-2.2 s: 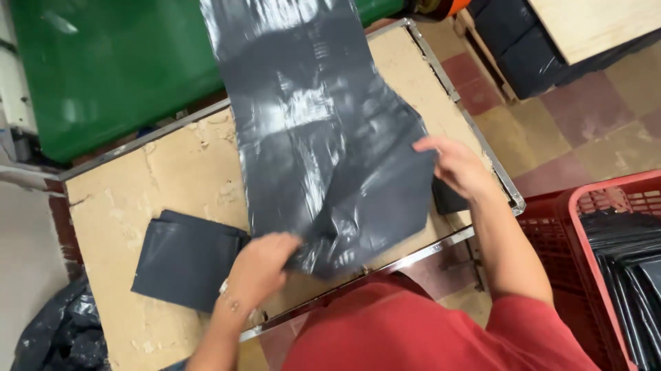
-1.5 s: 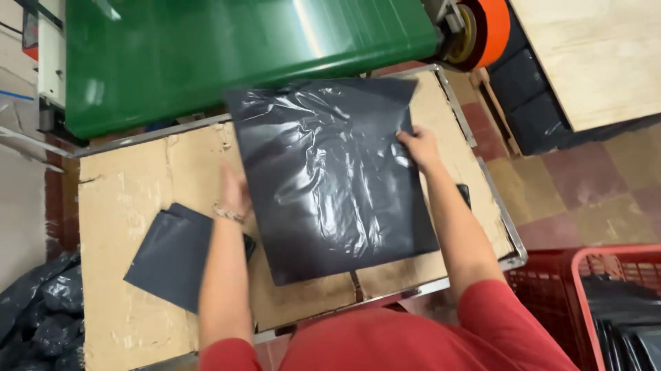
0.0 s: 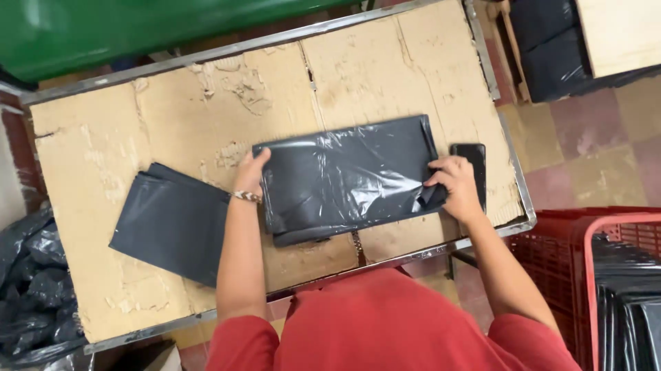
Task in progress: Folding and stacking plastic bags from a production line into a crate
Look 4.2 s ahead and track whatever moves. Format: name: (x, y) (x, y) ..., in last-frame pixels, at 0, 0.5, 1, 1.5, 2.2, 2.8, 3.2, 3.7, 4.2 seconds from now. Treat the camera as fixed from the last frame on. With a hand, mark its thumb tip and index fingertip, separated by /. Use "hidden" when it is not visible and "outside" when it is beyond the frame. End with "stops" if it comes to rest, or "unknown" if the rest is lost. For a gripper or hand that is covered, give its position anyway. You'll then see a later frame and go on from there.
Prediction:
black plastic bag: (349, 179) (350, 173) (351, 163) (383, 179) (440, 198) (260, 168) (267, 179) (278, 178) (605, 243)
folded black plastic bag: (174, 224) (174, 224) (174, 224) (174, 224) (174, 224) (201, 245) (229, 265) (283, 306) hidden
left hand: (264, 147)/(260, 144) (341, 175)/(332, 144) (318, 248)/(308, 245) (341, 165)/(340, 177) (338, 243)/(342, 243) (145, 201)/(122, 195) (165, 195)/(151, 188) (270, 295)/(256, 261) outside
right hand: (425, 182)/(427, 183) (343, 171)/(344, 141) (343, 242)/(340, 209) (413, 226)/(406, 220) (409, 221)/(409, 203) (223, 218)/(229, 212) (229, 225)/(245, 194) (329, 314)/(322, 287) outside

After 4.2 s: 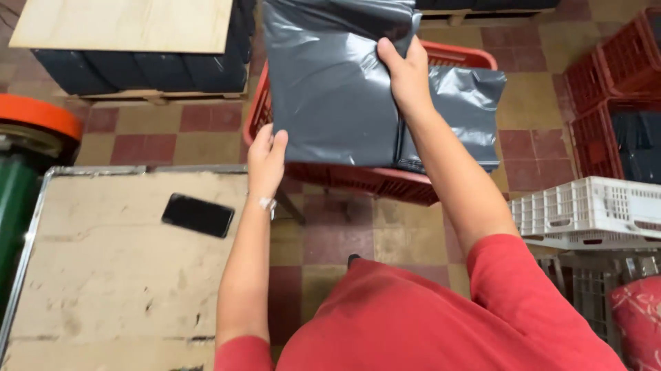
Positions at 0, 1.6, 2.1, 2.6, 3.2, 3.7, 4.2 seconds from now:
black plastic bag: (336, 88) (379, 61) (379, 61) (379, 61) hidden hidden hidden
black plastic bag: hidden hidden hidden hidden outside outside (14, 348)
left hand: (283, 135)/(284, 127) (219, 350)/(204, 342) outside outside outside outside outside

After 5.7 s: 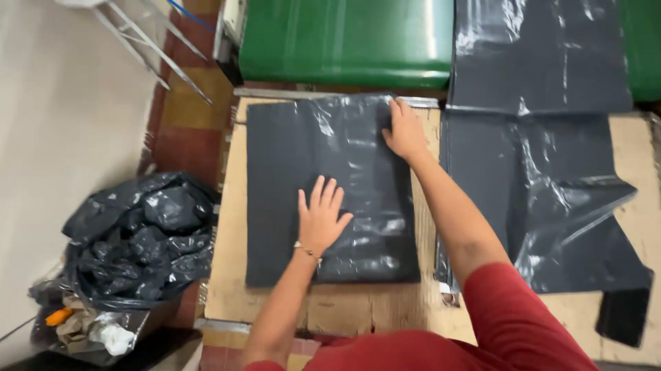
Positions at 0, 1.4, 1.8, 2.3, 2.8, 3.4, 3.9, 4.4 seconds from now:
black plastic bag: (330, 191) (330, 243) (333, 239) (351, 245) (308, 242) stops
black plastic bag: (542, 139) (542, 139) (542, 139) (542, 139) (542, 139) (568, 168) (612, 177) (633, 271)
left hand: (348, 217)/(338, 192) (325, 247)/(314, 216) (281, 301)/(274, 297) (286, 219)/(299, 235) (291, 226)/(281, 221) (445, 230)/(437, 234) (523, 312)/(501, 260) outside/(463, 364)
right hand: (385, 134)/(392, 104) (330, 246)/(336, 214) (319, 299)/(313, 272) (373, 291)/(372, 293) (508, 271)/(510, 265) (611, 198)/(612, 187) (639, 204)/(638, 185) outside

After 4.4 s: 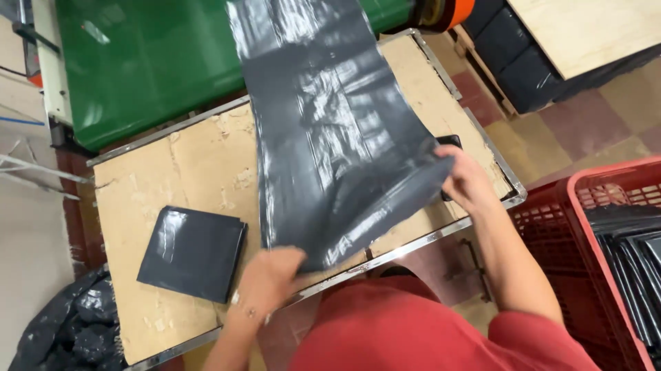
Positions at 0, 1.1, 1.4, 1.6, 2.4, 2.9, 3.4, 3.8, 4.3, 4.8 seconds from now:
black plastic bag: (336, 134) (331, 137) (328, 126) (324, 127) (338, 172) (341, 176) (361, 197) (370, 183) (326, 215) (169, 260)
left hand: (296, 279)/(295, 269) (272, 154)/(264, 158) (317, 152)/(310, 142) (288, 143)/(303, 145) (322, 169)/(311, 149) (316, 240)/(300, 215) (330, 180)/(343, 205) (340, 187)/(323, 184) (298, 229)/(291, 209) (154, 233)/(146, 241)
right hand: (442, 169)/(437, 153) (372, 91)/(385, 83) (357, 73)/(366, 70) (359, 84)/(360, 78) (361, 163)/(353, 146) (362, 181)/(361, 155) (388, 241)/(383, 245) (401, 213)/(390, 211) (368, 195)/(367, 176) (224, 244)/(229, 242)

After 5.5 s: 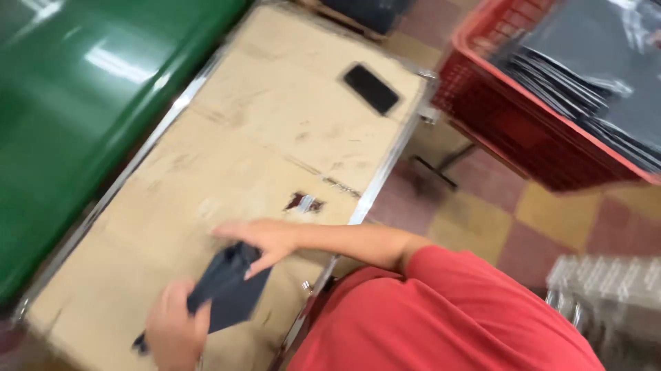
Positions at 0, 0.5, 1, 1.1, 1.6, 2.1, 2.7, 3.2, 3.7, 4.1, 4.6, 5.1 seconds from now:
black plastic bag: (222, 276) (623, 111) outside outside outside outside outside hidden hidden hidden hidden hidden
left hand: (203, 296)/(191, 285) (490, 130)/(473, 107) (626, 106)/(625, 90) (633, 109)/(632, 93) (643, 157)/outside (613, 173)/(651, 128) (440, 211)/(431, 195) (322, 293)/(314, 283) (234, 306)/(227, 299) (222, 300)/(219, 301) (222, 300)/(219, 301) (177, 257)/(173, 257)
right hand: (249, 273)/(217, 233) (597, 129)/(594, 125) outside outside outside (639, 83)/(652, 55) (558, 87)/(551, 87) (313, 175)/(312, 154) (314, 173)/(312, 156) (316, 174)/(313, 157) (315, 173)/(313, 157) (269, 133)/(268, 130)

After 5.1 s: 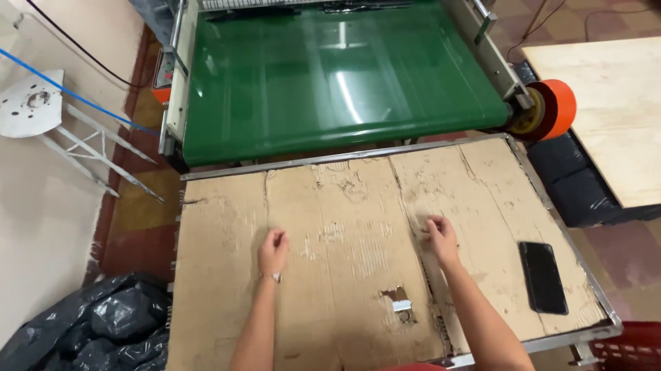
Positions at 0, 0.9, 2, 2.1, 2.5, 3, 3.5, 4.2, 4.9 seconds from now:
black plastic bag: hidden (268, 103) (266, 256) (267, 257) (265, 262) (257, 272) (265, 262) (260, 250) (255, 351)
black plastic bag: hidden (410, 71) (375, 289) stops
left hand: (287, 237)/(284, 234) (258, 163)/(271, 167) (270, 329)/(254, 318) (279, 314)/(261, 310) (285, 316)/(283, 300) (254, 291)/(245, 280) (208, 345)/(215, 344) outside/(242, 332) outside
right hand: (429, 223)/(430, 219) (416, 135)/(406, 143) (311, 316)/(334, 304) (313, 313)/(332, 302) (293, 342)/(305, 307) (303, 308)/(309, 308) (325, 336)/(334, 325) (326, 298)/(338, 270) outside

